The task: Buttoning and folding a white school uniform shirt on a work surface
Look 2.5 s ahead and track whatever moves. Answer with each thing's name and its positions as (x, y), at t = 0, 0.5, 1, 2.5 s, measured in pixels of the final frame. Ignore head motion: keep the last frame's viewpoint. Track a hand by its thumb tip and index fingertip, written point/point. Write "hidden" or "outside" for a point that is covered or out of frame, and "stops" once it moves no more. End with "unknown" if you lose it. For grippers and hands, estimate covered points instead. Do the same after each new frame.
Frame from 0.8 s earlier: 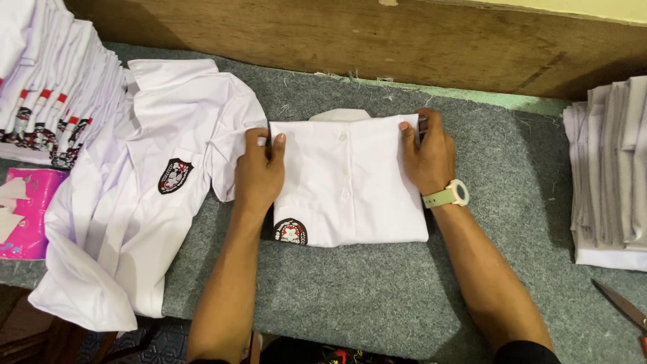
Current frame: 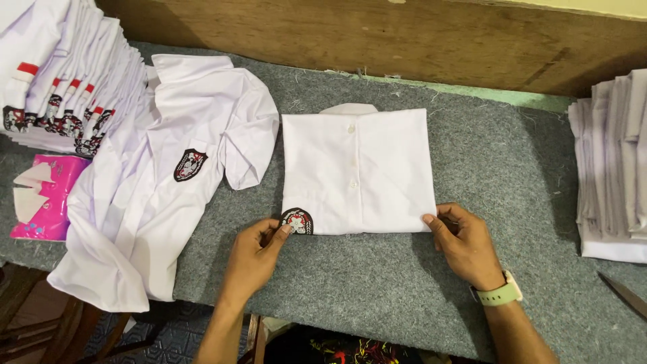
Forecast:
left hand: (288, 228)/(288, 241) (289, 230)/(286, 240) (287, 228)/(281, 236) (302, 130)/(285, 100)
right hand: (426, 217)/(425, 220) (424, 217)/(439, 208) (422, 220)/(433, 214) (404, 124)/(412, 102)

